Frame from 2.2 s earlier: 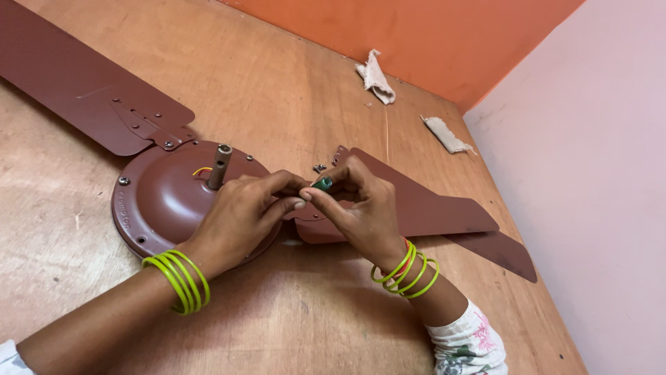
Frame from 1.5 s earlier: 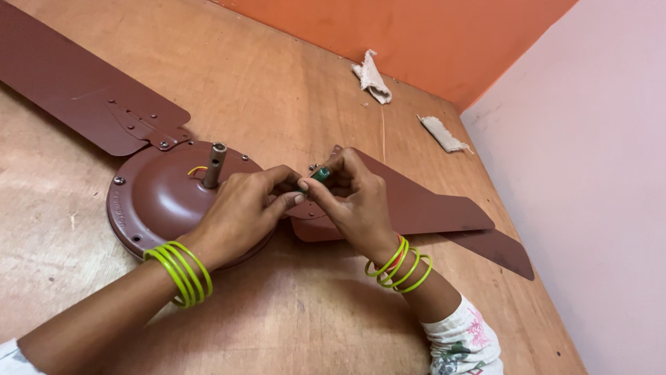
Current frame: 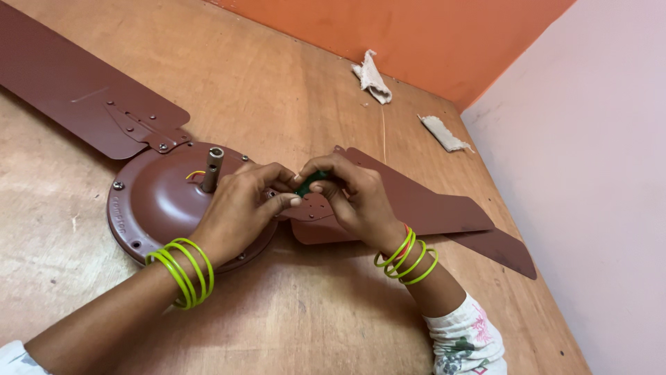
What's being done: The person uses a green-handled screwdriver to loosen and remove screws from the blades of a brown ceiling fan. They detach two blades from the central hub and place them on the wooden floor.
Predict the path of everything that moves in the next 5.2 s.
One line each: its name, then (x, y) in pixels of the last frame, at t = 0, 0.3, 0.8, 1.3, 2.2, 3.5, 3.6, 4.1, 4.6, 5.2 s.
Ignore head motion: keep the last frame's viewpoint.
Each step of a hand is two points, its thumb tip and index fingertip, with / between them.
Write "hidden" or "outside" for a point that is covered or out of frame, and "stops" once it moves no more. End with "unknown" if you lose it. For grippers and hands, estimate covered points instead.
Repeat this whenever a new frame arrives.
left hand: (297, 200)/(295, 185) (299, 203)/(304, 188) (299, 207)/(295, 189) (297, 197)/(298, 180) (296, 200)/(298, 184) (296, 194)/(305, 177) stops
right hand: (310, 183)/(304, 170) (310, 180)/(323, 162) (321, 185)/(317, 175) (311, 188)/(308, 163) (320, 185)/(301, 173) (308, 186)/(314, 167) (308, 185)/(316, 167) (319, 186)/(303, 175) (310, 188)/(311, 172) (312, 187)/(314, 169)

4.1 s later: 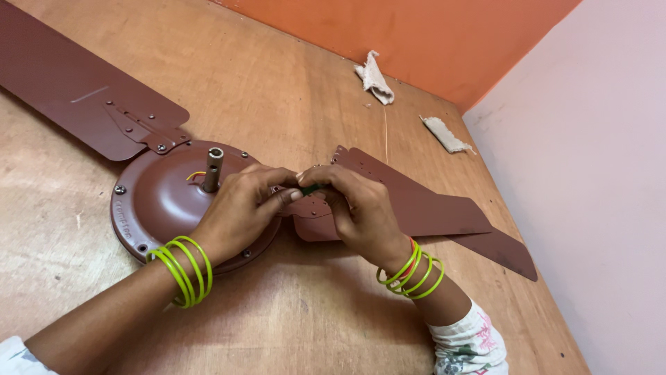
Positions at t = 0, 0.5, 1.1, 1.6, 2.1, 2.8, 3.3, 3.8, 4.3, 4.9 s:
green-handled screwdriver: (309, 190) (308, 188) (313, 185) (314, 183) (310, 186) (305, 181) (305, 176) (308, 171) (306, 176) (304, 178)
right hand: (322, 188)/(306, 177) (313, 190)/(314, 174) (315, 188)/(317, 170) (311, 190)/(313, 161) (324, 184)/(310, 173) (318, 175)/(306, 169) (314, 176)/(314, 160) (303, 177)/(316, 155) (321, 183)/(304, 158) (313, 187)/(304, 162)

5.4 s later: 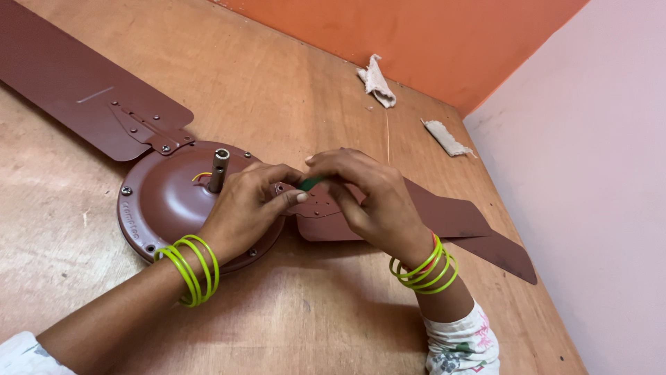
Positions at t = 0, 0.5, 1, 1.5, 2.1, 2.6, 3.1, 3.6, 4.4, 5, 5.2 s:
right hand: (327, 187)/(315, 168) (330, 180)/(311, 163) (330, 178)/(309, 167) (326, 177)/(310, 170) (331, 177)/(314, 168) (331, 178)/(315, 172) (333, 178)/(317, 172) (331, 181)/(320, 177) (315, 176)/(318, 161) (333, 182)/(319, 177) (337, 181)/(316, 176)

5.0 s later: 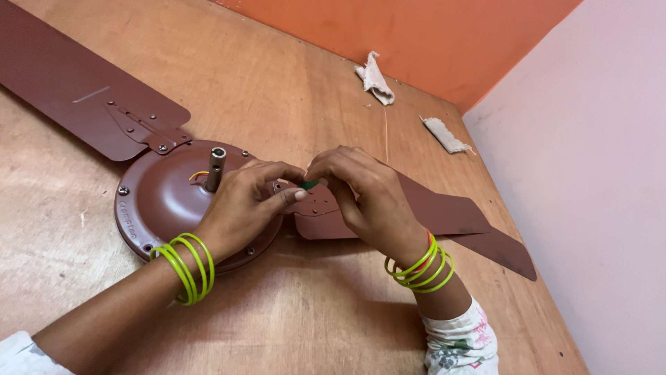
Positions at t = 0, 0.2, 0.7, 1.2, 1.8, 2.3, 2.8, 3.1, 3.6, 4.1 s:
green-handled screwdriver: (309, 184) (307, 185) (308, 179) (307, 178) (303, 184) (306, 179) (308, 177) (308, 177) (311, 177) (282, 162)
left hand: (302, 193)/(302, 177) (301, 194)/(303, 176) (301, 190)/(303, 175) (302, 196)/(301, 178) (301, 194)/(300, 177) (301, 194)/(300, 178) (303, 193)/(303, 181) (301, 193)/(300, 178) (304, 191)/(305, 173) (283, 169)/(280, 163)
right hand: (329, 180)/(316, 175) (334, 179)/(313, 174) (316, 171)/(321, 158) (309, 175)/(314, 158) (323, 181)/(311, 178) (315, 181)/(307, 164) (310, 188)/(312, 159) (317, 183)/(307, 164) (309, 184)/(309, 162) (307, 185)/(305, 175)

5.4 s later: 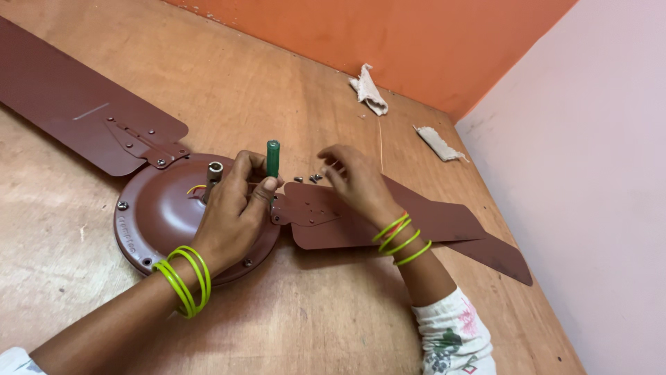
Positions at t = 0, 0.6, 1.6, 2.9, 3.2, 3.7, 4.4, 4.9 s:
green-handled screwdriver: (272, 170) (273, 171) (272, 171) (278, 178) stops
brown fan blade: (375, 226) (378, 218) (411, 201) (424, 201) (424, 201) (424, 201) (428, 183) (428, 183)
brown fan blade: (74, 100) (74, 100) (74, 100) (74, 100) (74, 100) (74, 100) (74, 100) (73, 78)
left hand: (274, 177)/(268, 171) (276, 179)/(268, 174) (275, 179)/(265, 174) (277, 187)/(270, 185) (278, 189)/(272, 186) stops
right hand: (321, 166)/(320, 153) (328, 244)/(307, 221) (367, 200)/(346, 174) (355, 190)/(359, 170) (355, 190)/(359, 170) (345, 192)/(343, 175) (242, 162)/(223, 155) (254, 178)/(239, 158)

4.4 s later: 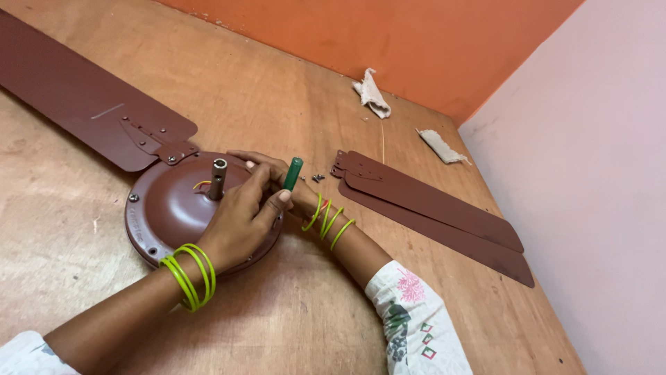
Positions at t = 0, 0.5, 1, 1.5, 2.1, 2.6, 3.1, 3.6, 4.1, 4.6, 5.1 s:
green-handled screwdriver: (290, 182) (290, 183) (298, 193) (294, 191) (298, 198) (294, 193) (291, 200) (283, 222) (194, 206) (178, 196) (173, 196)
brown fan blade: (83, 95) (97, 82) (89, 80) (122, 70) (208, 81) (205, 75) (233, 85) (348, 143) (384, 196) (383, 202) (411, 225)
round brown fan motor hub: (204, 213) (210, 209) (209, 207) (209, 211) (209, 211) (209, 210) (209, 210) (224, 210) (225, 217) (222, 217) (220, 219)
left hand: (286, 192)/(280, 187) (286, 196)/(282, 187) (292, 203)/(286, 190) (287, 203)/(282, 192) (292, 207)/(287, 194) (287, 209)/(277, 188) (284, 213)/(276, 201) (274, 233)/(263, 222) (186, 208)/(187, 191) (174, 198)/(163, 181) (167, 203)/(156, 189)
right hand: (251, 164)/(233, 156) (262, 179)/(248, 159) (195, 108)/(196, 123) (219, 118)/(218, 128) (250, 130)/(247, 139) (229, 118)/(200, 82) (258, 121)/(237, 96) (330, 173)/(318, 144) (356, 236)/(337, 200) (349, 237)/(332, 205) (340, 252)/(325, 219)

